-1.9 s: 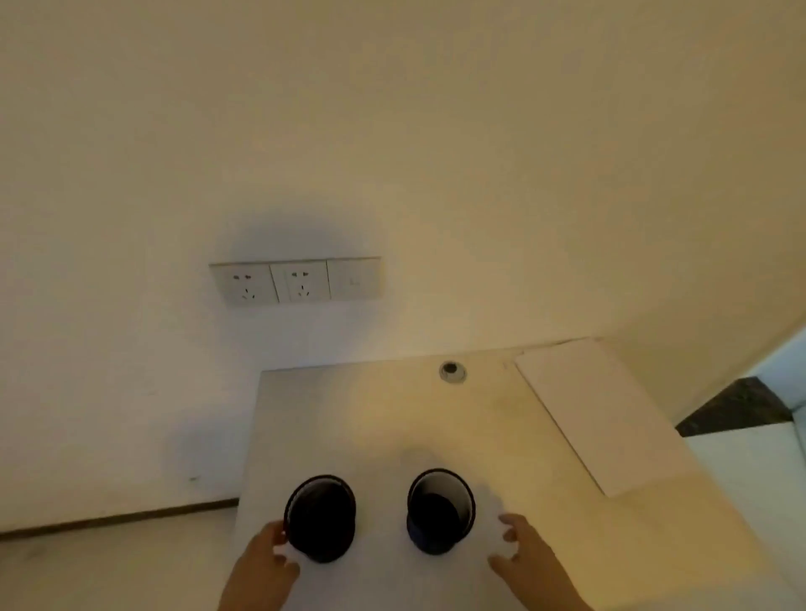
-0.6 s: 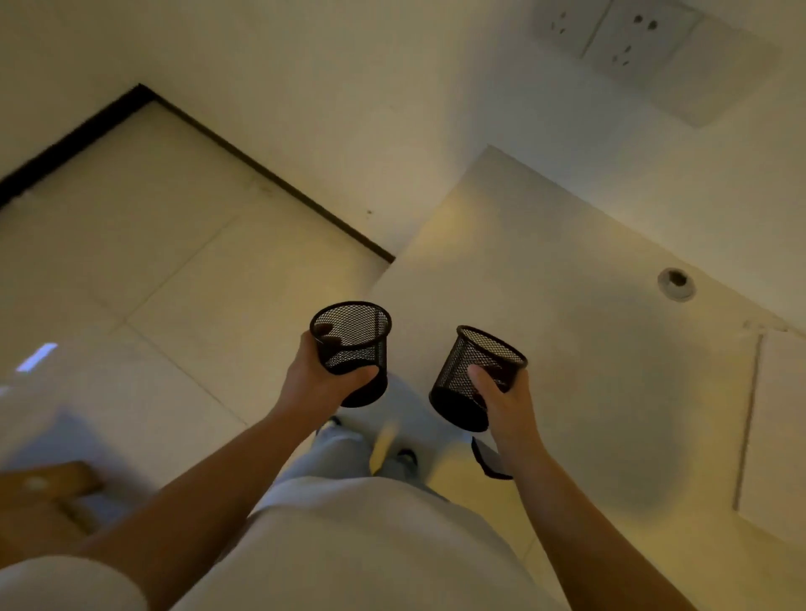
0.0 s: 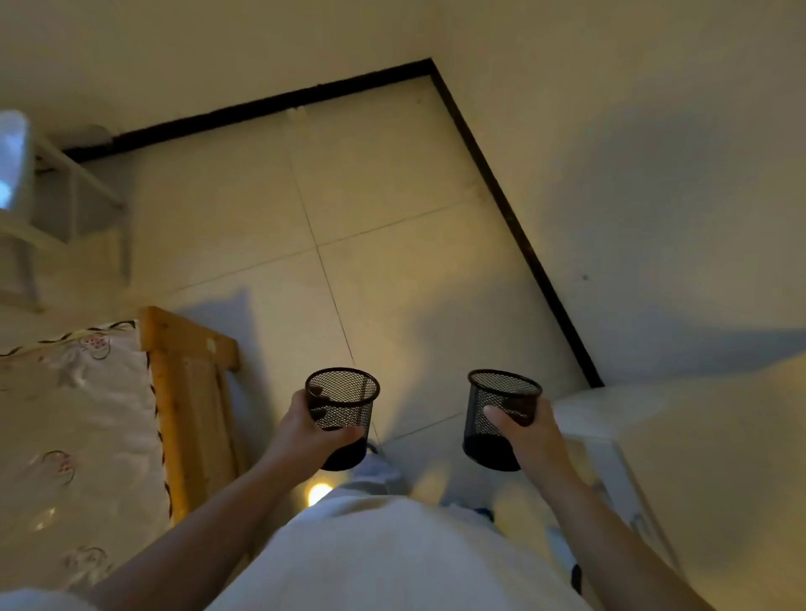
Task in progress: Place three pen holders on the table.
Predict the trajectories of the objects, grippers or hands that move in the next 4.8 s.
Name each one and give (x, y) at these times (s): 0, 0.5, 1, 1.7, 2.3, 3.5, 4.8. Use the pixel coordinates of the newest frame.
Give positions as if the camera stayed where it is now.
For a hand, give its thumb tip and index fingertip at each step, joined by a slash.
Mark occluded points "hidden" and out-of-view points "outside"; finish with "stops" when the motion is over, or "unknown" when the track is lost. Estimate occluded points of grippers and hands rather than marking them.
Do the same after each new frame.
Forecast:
black mesh pen holder: (341, 417) (233, 299) (176, 197) (33, 76) outside outside outside
black mesh pen holder: (500, 420) (374, 275) (285, 140) (144, 49) outside outside outside
left hand: (362, 431)/(326, 395) (249, 298)/(214, 285) (194, 181)/(158, 193) (39, 61)/(12, 73) outside outside outside
right hand: (485, 408)/(508, 394) (352, 265)/(379, 255) (258, 130)/(284, 122) (114, 36)/(148, 37) outside outside outside

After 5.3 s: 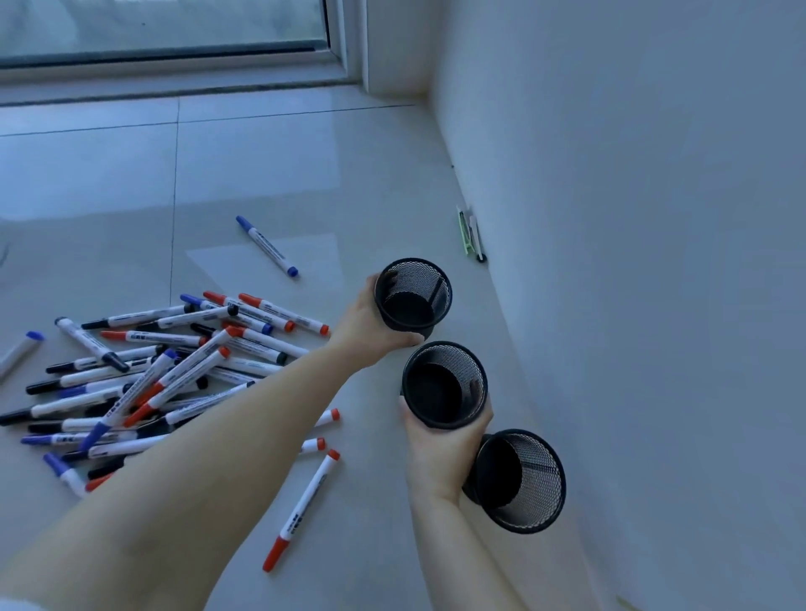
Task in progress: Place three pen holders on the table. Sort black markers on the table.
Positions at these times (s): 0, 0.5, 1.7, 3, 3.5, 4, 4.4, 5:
bunch of black markers: (91, 375) (91, 375) (89, 400) (94, 407) (113, 372) (121, 366) (93, 369) outside
bunch of black markers: (107, 334) (107, 334) (103, 339) (102, 295) (174, 282) (147, 287) (144, 293) (56, 294)
left hand: (425, 339)/(396, 280) (290, 417)/(286, 388) (58, 410)/(57, 392) (69, 417)/(71, 406) (100, 378)/(108, 366) (124, 371)/(124, 367) (109, 376)/(89, 383) outside
right hand: (398, 397)/(469, 380) (361, 456)/(376, 435) (75, 350)/(95, 325) (101, 315)/(105, 303) (155, 307)/(180, 304) (152, 297)/(159, 292) (145, 296)/(159, 292) (43, 315)/(66, 316)

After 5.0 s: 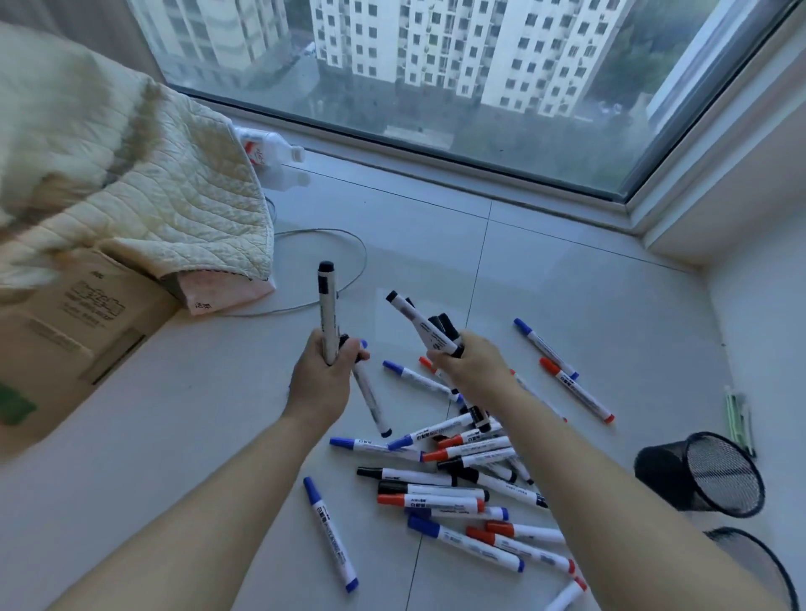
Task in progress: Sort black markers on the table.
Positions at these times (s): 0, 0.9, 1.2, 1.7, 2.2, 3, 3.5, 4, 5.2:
bunch of black markers: (332, 343) (123, 452) (155, 463) (130, 474) (141, 482) (163, 472) stops
bunch of black markers: (441, 340) (228, 491) (220, 491) (210, 487) (202, 510) (196, 513) stops
bunch of black markers: (416, 483) (416, 483) (416, 483) (416, 483) (416, 483) (415, 483) (413, 480) (409, 479) (437, 452)
bunch of black markers: hidden (466, 478) (466, 478) (466, 478) (466, 478) (492, 481) (484, 465) (501, 465) (543, 438)
left hand: (353, 333)/(351, 345) (155, 440)/(143, 453) (170, 472)/(164, 455) (154, 475)/(160, 440) (170, 468)/(161, 433) (391, 474)/(394, 464) (403, 489)/(400, 459) (394, 484)/(396, 453) (437, 437)/(431, 423)
right hand: (429, 352)/(438, 359) (203, 496)/(224, 491) (190, 488)/(221, 466) (197, 477)/(218, 440) (214, 476)/(239, 443) (496, 493)/(493, 474) (481, 465)/(479, 439) (499, 475)/(503, 465) (531, 448)/(536, 459)

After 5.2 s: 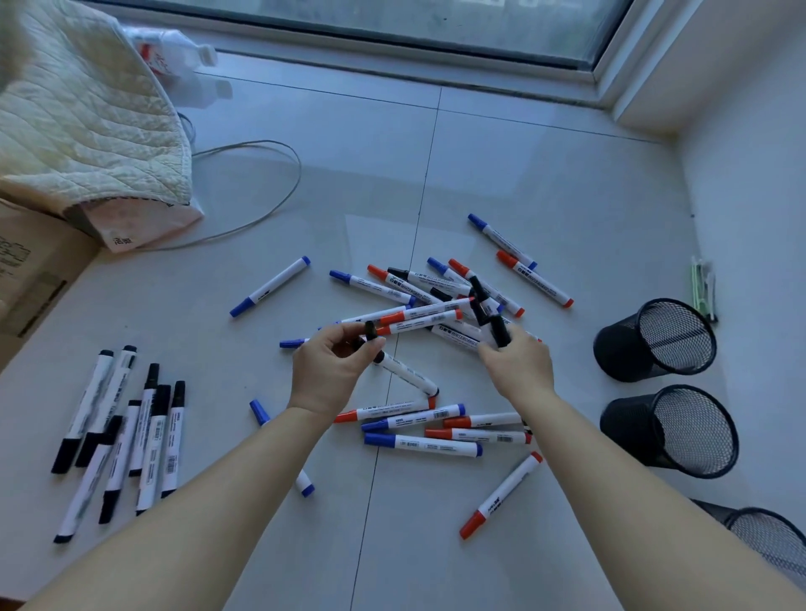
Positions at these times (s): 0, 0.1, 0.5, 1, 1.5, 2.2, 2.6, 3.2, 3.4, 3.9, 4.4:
bunch of black markers: (380, 353) (391, 346) (399, 330) (380, 319) (392, 298) (417, 239) (414, 271) (460, 280) (461, 289) (485, 259) (236, 325)
bunch of black markers: (494, 328) (494, 325) (467, 337) (472, 346) (458, 318) (509, 304) (475, 322) (557, 309) (567, 317) (564, 329) (363, 384)
left hand: (379, 338)/(374, 326) (388, 327)/(381, 318) (398, 310)/(387, 312) (380, 300)/(367, 299) (402, 275)/(387, 284) (430, 244)/(422, 235) (426, 276)/(432, 268) (473, 290)/(479, 275) (475, 299)/(479, 286) (486, 272)/(475, 271) (261, 329)/(234, 340)
right hand: (485, 340)/(490, 350) (485, 336)/(490, 343) (472, 344)/(463, 328) (482, 361)/(485, 351) (430, 334)/(440, 333) (491, 321)/(495, 323) (481, 326)/(470, 316) (535, 332)/(547, 332) (541, 334)/(552, 337) (537, 330)/(546, 320) (343, 385)/(358, 376)

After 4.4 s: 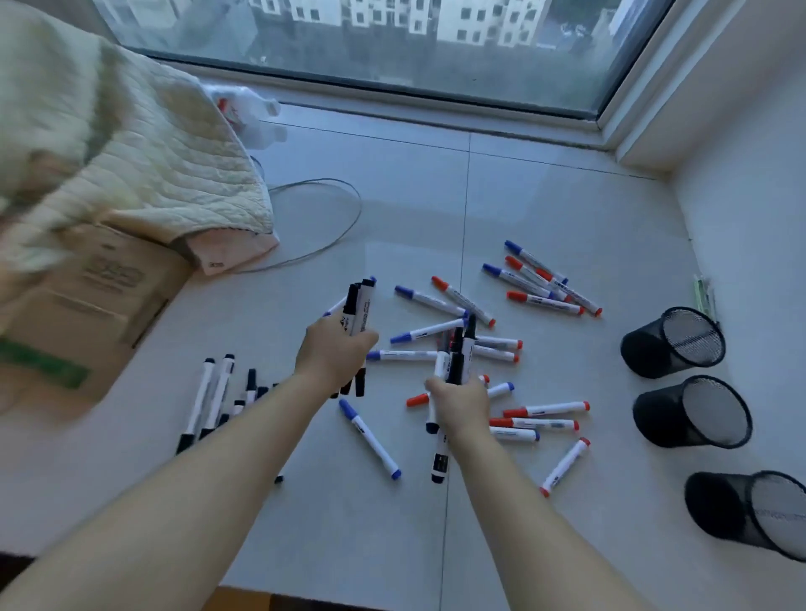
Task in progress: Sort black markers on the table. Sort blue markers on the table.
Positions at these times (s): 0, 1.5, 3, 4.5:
bunch of black markers: (353, 330) (194, 407) (194, 393) (144, 419)
bunch of black markers: (451, 378) (284, 415) (281, 428) (266, 420)
bunch of blue markers: (501, 416) (501, 416) (501, 416) (474, 426)
left hand: (365, 335)/(350, 342) (189, 414)/(166, 375) (191, 403)/(192, 369) (364, 426)/(317, 416)
right hand: (429, 380)/(439, 374) (263, 420)/(295, 406) (244, 427)/(280, 395) (482, 441)/(479, 431)

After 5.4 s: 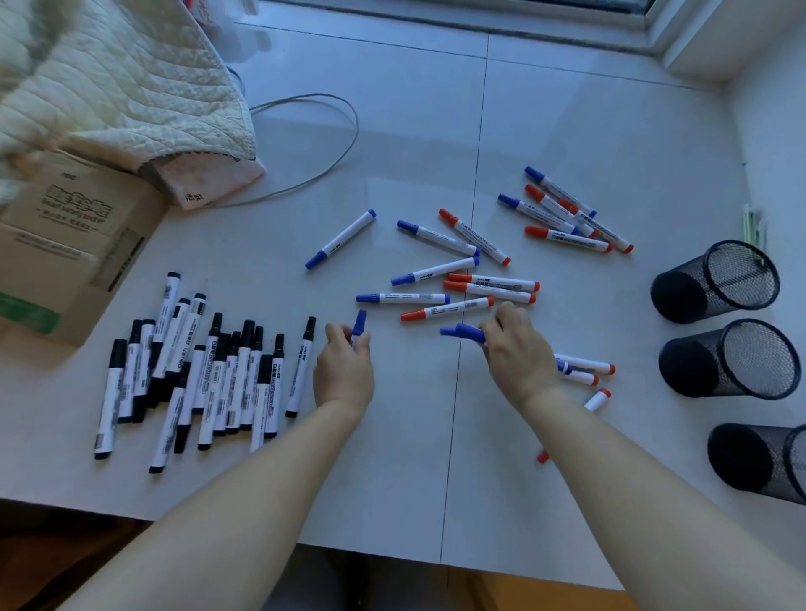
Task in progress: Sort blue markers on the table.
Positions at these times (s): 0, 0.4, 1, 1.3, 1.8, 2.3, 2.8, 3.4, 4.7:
bunch of blue markers: (356, 334) (380, 294) (407, 268) (351, 221) (340, 227) (424, 229) (496, 224) (510, 207) (510, 188)
bunch of blue markers: (491, 340) (506, 282) (482, 236) (444, 219) (432, 231) (572, 246) (654, 239) (631, 183) (584, 215)
left hand: (360, 331)/(350, 340) (407, 297)/(407, 265) (404, 269)/(397, 263) (352, 232)/(332, 222) (338, 238)/(322, 243) (422, 245)/(412, 250) (513, 225)/(505, 229) (526, 201)/(517, 214) (528, 182)/(526, 192)
right hand: (493, 341)/(493, 334) (493, 278)/(506, 284) (475, 244)/(476, 239) (447, 223)/(442, 212) (446, 238)/(442, 228) (554, 270)/(562, 270) (622, 246)/(626, 247) (610, 196)/(618, 189) (546, 220)/(559, 225)

